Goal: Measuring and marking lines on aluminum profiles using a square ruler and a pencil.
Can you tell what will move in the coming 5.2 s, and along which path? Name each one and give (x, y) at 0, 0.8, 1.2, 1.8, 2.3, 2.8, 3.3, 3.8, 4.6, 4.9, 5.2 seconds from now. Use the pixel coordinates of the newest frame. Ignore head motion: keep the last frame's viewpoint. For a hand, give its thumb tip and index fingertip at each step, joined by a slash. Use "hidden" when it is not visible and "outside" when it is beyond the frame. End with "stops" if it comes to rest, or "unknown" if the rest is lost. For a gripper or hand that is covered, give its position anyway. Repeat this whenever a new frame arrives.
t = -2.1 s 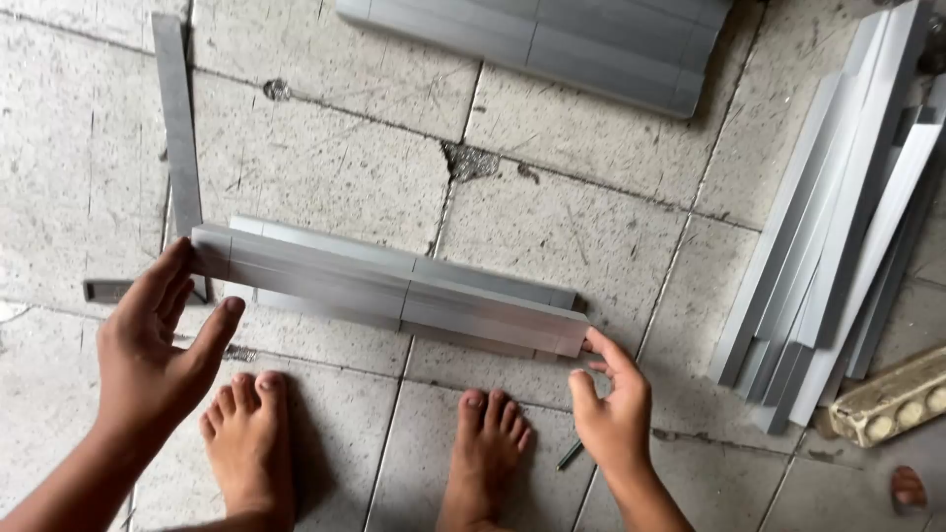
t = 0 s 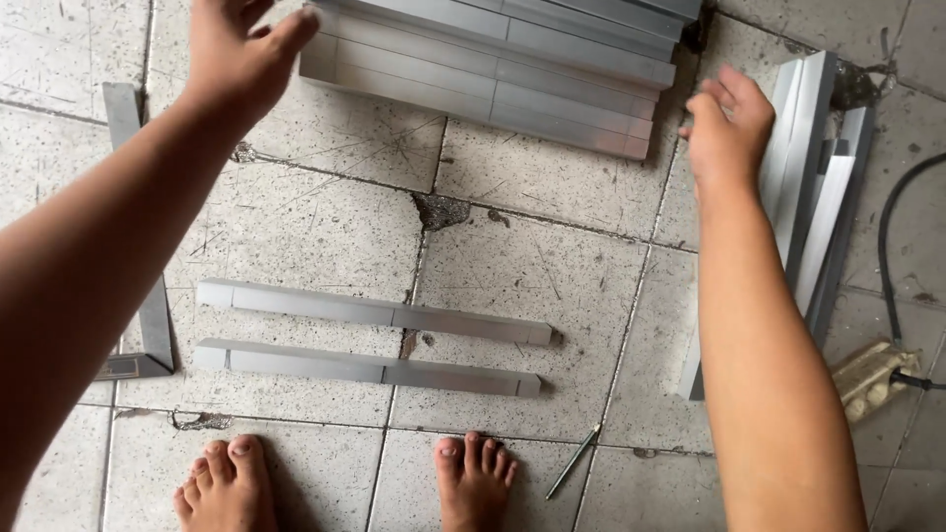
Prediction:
pair of plain aluminum profiles: (800, 185) (800, 185) (798, 257) (828, 270) (838, 251) outside outside outside (941, 316) (941, 295) (938, 291)
left hand: (312, 31)/outside (353, 389)/(351, 343) (360, 396)/(368, 370) (353, 386)/(361, 356) (347, 388)/(358, 361) (346, 392)/(354, 368) (351, 394)/(359, 371) (350, 396)/(358, 372) (352, 404)/(358, 380) (354, 403)/(361, 378) (358, 404)/(366, 378)
right hand: (695, 106)/(716, 73) (776, 313)/(781, 307) (754, 341)/(773, 361) (780, 337)/(795, 337) (787, 316)/(824, 305) (812, 227)/(894, 216) (775, 247)/(846, 217) (740, 241)/(806, 224) (715, 256)/(791, 254) (726, 264)/(782, 271) (717, 269)/(786, 269)

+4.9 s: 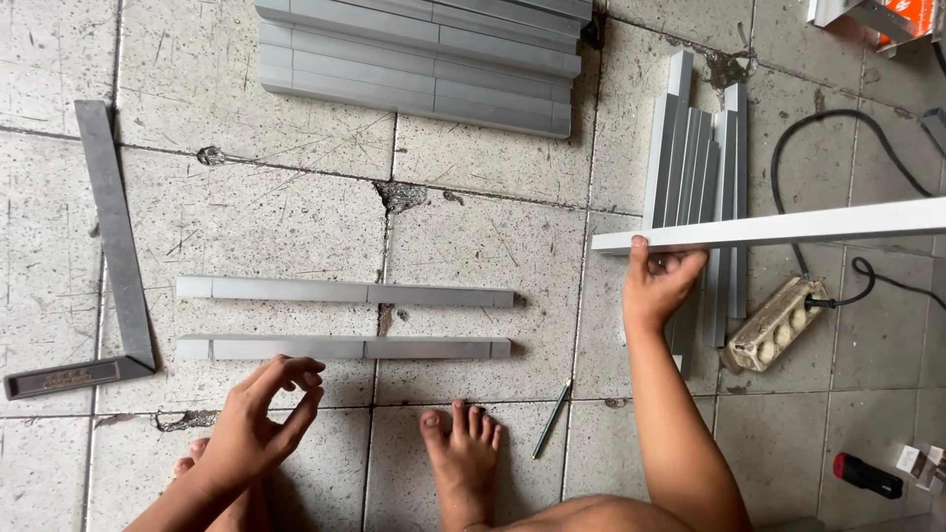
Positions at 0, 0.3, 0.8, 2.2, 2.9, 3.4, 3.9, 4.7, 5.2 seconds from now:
single marked aluminum profile: (346, 347) (346, 347) (346, 347) (346, 347) (346, 347) (346, 347) (346, 347) (346, 347) (351, 317)
pair of plain aluminum profiles: (783, 228) (779, 224) (776, 256) (754, 248) (388, 325) (392, 347) (367, 345) (372, 344) (368, 324)
left hand: (317, 398)/(323, 372) (322, 400)/(327, 373) (328, 395)/(334, 374) (349, 441)/(357, 425) (300, 461)/(311, 440) (269, 460)/(272, 427) (268, 400)/(236, 361) (225, 395)/(181, 357) (214, 329)/(183, 295)
right hand: (639, 238)/(682, 237) (631, 242)/(684, 234) (622, 253)/(661, 236) (613, 253)/(656, 237) (510, 347)/(496, 312) (510, 358)/(491, 323) (480, 361)/(470, 326) (491, 359)/(529, 301) (484, 337)/(531, 283)

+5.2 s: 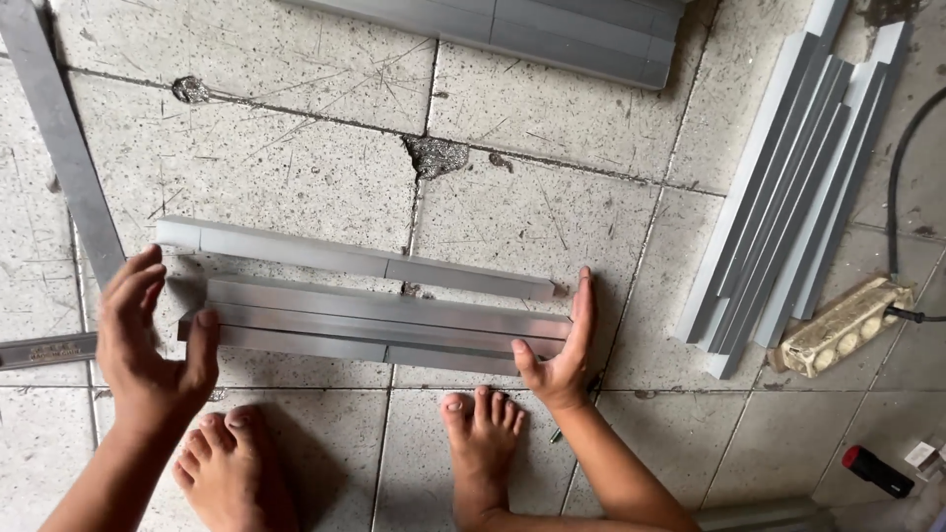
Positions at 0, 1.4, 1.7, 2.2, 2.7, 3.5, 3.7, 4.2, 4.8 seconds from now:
single marked aluminum profile: (359, 262) (367, 282) (371, 280) (375, 281) (373, 272) (386, 280) (383, 278) (384, 275) (376, 281)
single marked aluminum profile: (365, 350) (355, 374) (359, 372) (363, 373) (366, 358) (380, 355) (377, 348) stops
left hand: (201, 305)/(157, 268) (147, 323)/(141, 301) (174, 326)/(167, 302) (162, 338)/(161, 293) (176, 319)/(157, 280) (174, 337)/(176, 289) (185, 327)/(176, 286) (268, 372)/(213, 228) (242, 363)/(171, 250)
right hand: (519, 340)/(585, 281) (573, 304)/(568, 274) (567, 302)/(561, 272) (557, 330)/(568, 282) (554, 337)/(573, 282) (570, 333)/(581, 288) (559, 333)/(565, 296) (498, 368)/(556, 284) (526, 367)/(577, 290)

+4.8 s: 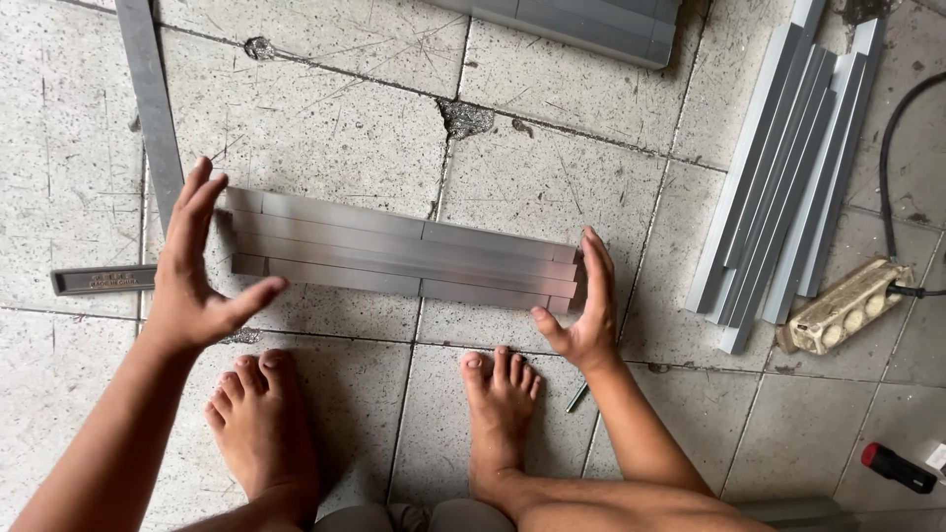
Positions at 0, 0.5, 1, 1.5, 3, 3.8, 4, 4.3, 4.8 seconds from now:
steel square ruler with black handle: (155, 111) (155, 111) (155, 111) (155, 111) (155, 111) (452, 157) (544, 171) (745, 247) (588, 224)
left hand: (283, 285)/(229, 175) (234, 249)/(222, 177) (229, 240)/(212, 178) (164, 242)/(189, 184) (172, 287)/(93, 222) unknown
right hand: (538, 308)/(585, 239) (535, 306)/(573, 247) (542, 300)/(566, 251) (531, 294)/(564, 244) (581, 303)/(615, 277) (640, 354)/(664, 341) (677, 319)/(671, 281) (672, 331)/(661, 304) (579, 312)/(586, 293)

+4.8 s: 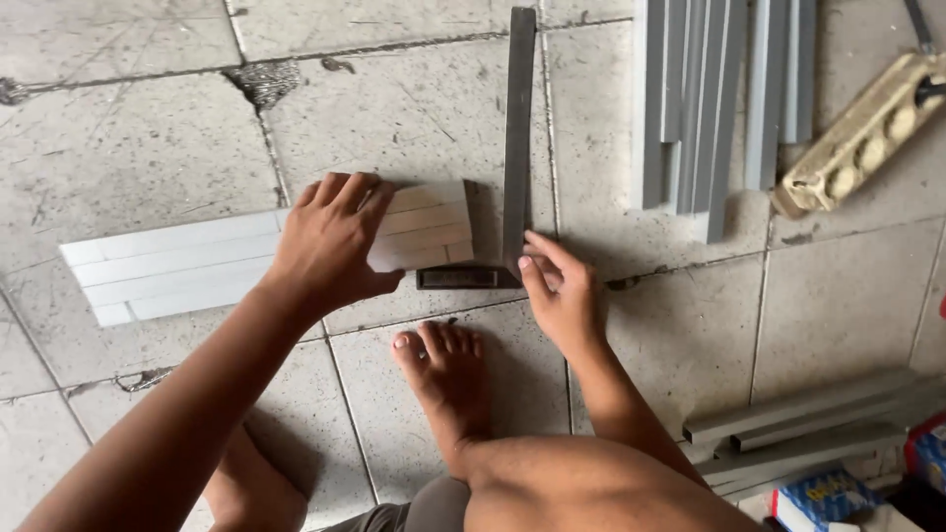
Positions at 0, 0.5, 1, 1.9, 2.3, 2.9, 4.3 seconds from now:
single marked aluminum profile: (263, 225) (254, 215) (267, 190) (260, 191) (252, 184) (243, 201) (241, 215)
single marked aluminum profile: (244, 293) (221, 282) (244, 228) (239, 237) (239, 235) (238, 261) (250, 276)
pair of plain aluminum profiles: (259, 257) (249, 248) (262, 218) (259, 222) (255, 217) (250, 233) (253, 248)
steel square ruler with black handle: (517, 148) (470, 128) (479, 125) (472, 122) (476, 120) (472, 119) (453, 132)
left hand: (396, 273)/(391, 187) (398, 271)/(401, 195) (401, 260)/(431, 196) (408, 262)/(442, 228) (408, 259)/(452, 202) (417, 264)/(448, 184) (422, 269)/(435, 196)
right hand: (527, 259)/(534, 234) (468, 280)/(490, 206) (463, 281)/(487, 179) (453, 285)/(470, 191) (452, 287)/(482, 166) (451, 288)/(480, 165) (440, 300)/(454, 198)

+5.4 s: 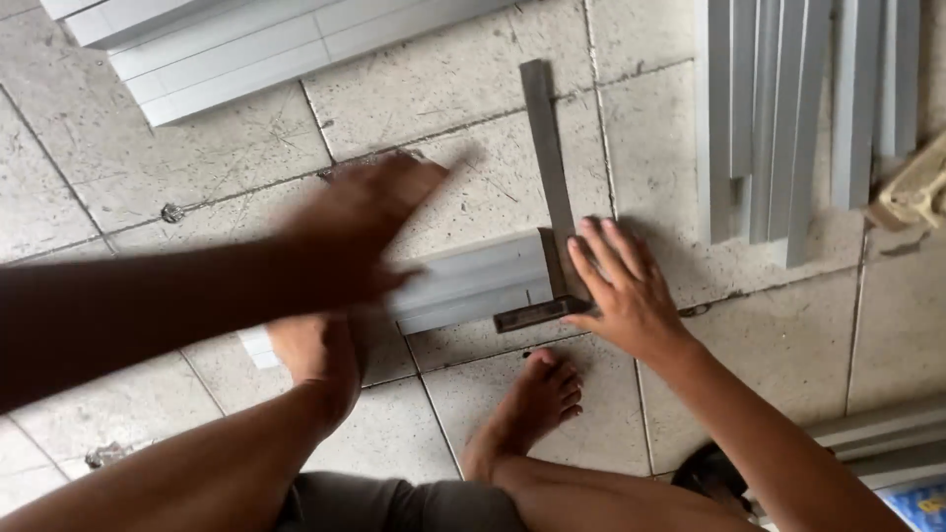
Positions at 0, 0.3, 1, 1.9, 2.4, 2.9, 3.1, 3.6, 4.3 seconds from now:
steel square ruler with black handle: (551, 177) (569, 169) (491, 217) (491, 200) stops
green pencil: (675, 352) (675, 352) (675, 352) (675, 352) (675, 352) (685, 355) (660, 375) (615, 251) (580, 279)
left hand: (428, 284)/(444, 164) (319, 273)/(316, 181) (500, 338)/(497, 253) (509, 346)/(510, 207) (513, 356)/(511, 207) (507, 344)/(512, 207) stops
right hand: (565, 315)/(570, 242) (609, 308)/(633, 261) (549, 360)/(550, 351) (525, 336)/(515, 333) (522, 344)/(513, 342) (672, 358)/(701, 344) (673, 359)/(683, 347) (592, 277)/(572, 284) (549, 276)/(547, 267)

